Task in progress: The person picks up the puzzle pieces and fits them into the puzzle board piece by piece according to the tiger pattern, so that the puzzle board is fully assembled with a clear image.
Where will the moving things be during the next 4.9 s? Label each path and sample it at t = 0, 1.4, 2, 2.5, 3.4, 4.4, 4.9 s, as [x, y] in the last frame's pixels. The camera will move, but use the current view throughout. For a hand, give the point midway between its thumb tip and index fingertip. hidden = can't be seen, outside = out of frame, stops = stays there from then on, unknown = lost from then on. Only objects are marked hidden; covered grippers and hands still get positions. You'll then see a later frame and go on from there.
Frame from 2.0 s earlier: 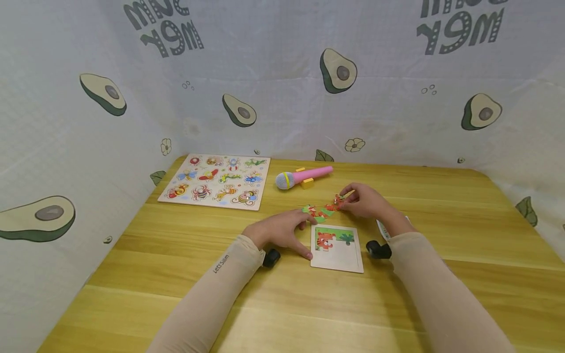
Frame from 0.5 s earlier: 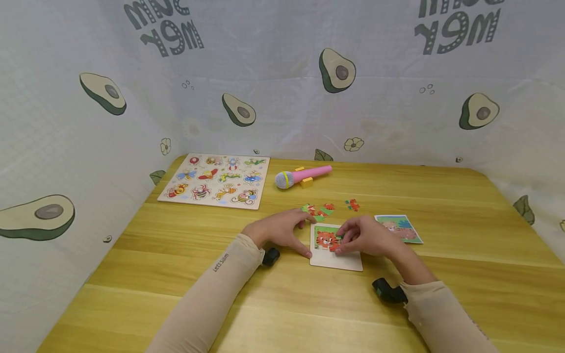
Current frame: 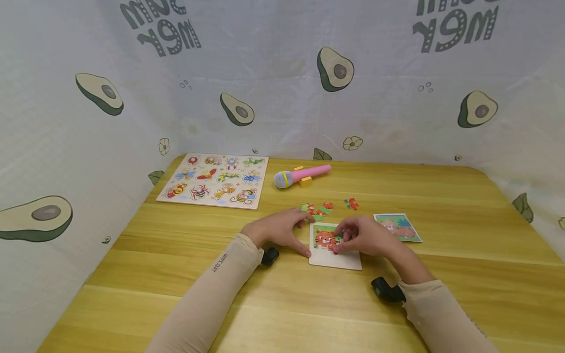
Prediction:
right hand: [346, 245] [343, 246] [343, 246] [342, 247] [356, 228] [360, 206] [368, 212]

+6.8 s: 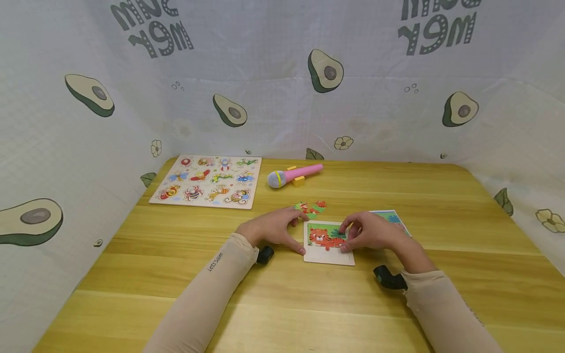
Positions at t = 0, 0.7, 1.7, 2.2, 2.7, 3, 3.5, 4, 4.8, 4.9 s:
light green corner puzzle piece with tiger paw: [301, 207] [301, 207] [301, 207] [301, 207] [296, 212] [290, 211] [289, 213] [288, 212] [309, 238] [310, 241]
left hand: [318, 238] [318, 238] [317, 235] [310, 212] [307, 213] [304, 214] [302, 214] [301, 215] [322, 239] [322, 242]

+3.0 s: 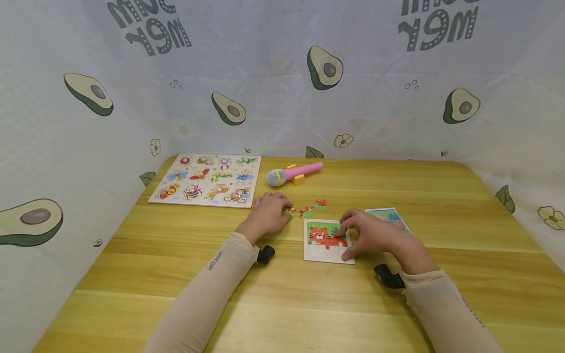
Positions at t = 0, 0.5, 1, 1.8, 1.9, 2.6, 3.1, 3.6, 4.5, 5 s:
light green corner puzzle piece with tiger paw: [290, 210] [288, 211] [288, 211] [309, 236] [310, 239] [312, 246] stops
left hand: [304, 212] [302, 213] [301, 213] [322, 237] [322, 241] [324, 246] stops

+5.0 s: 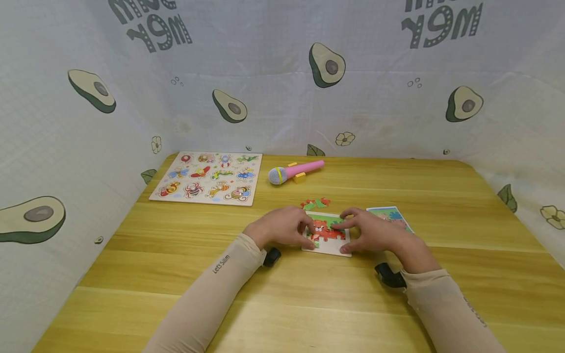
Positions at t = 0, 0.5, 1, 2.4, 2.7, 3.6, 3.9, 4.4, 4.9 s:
green and orange edge puzzle piece: [308, 205] [308, 205] [308, 205] [307, 204] [307, 204] [322, 227] [322, 239] [325, 243] [326, 244]
left hand: [325, 245] [325, 244] [325, 236] [315, 207] [315, 207] [328, 230] [328, 240] [333, 244] [335, 244]

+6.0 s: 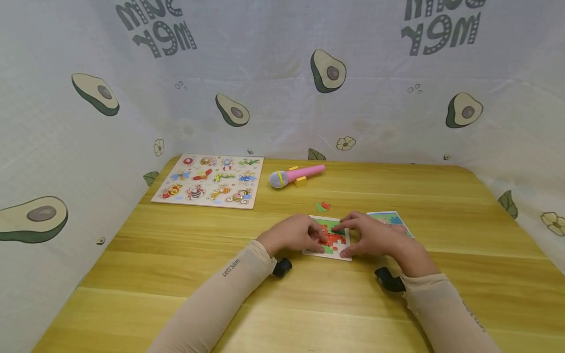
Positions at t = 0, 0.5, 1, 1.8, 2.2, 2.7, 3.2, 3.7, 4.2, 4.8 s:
green and orange corner puzzle piece: [323, 206] [323, 206] [323, 206] [323, 206] [322, 205] [323, 206] [326, 206] [332, 208] [340, 212] [339, 244]
left hand: [336, 250] [328, 247] [323, 238] [321, 233] stops

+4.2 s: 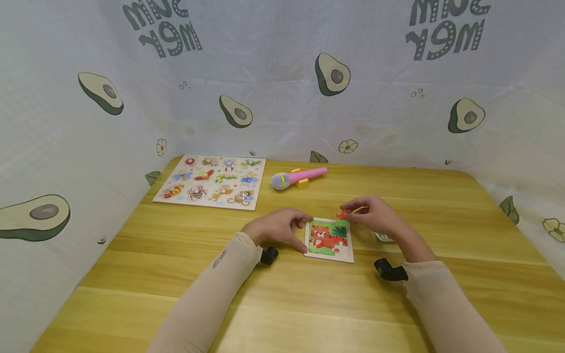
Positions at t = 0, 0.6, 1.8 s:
green and orange corner puzzle piece: [343, 215] [342, 247] [340, 250]
right hand: [354, 213] [353, 244] [352, 254]

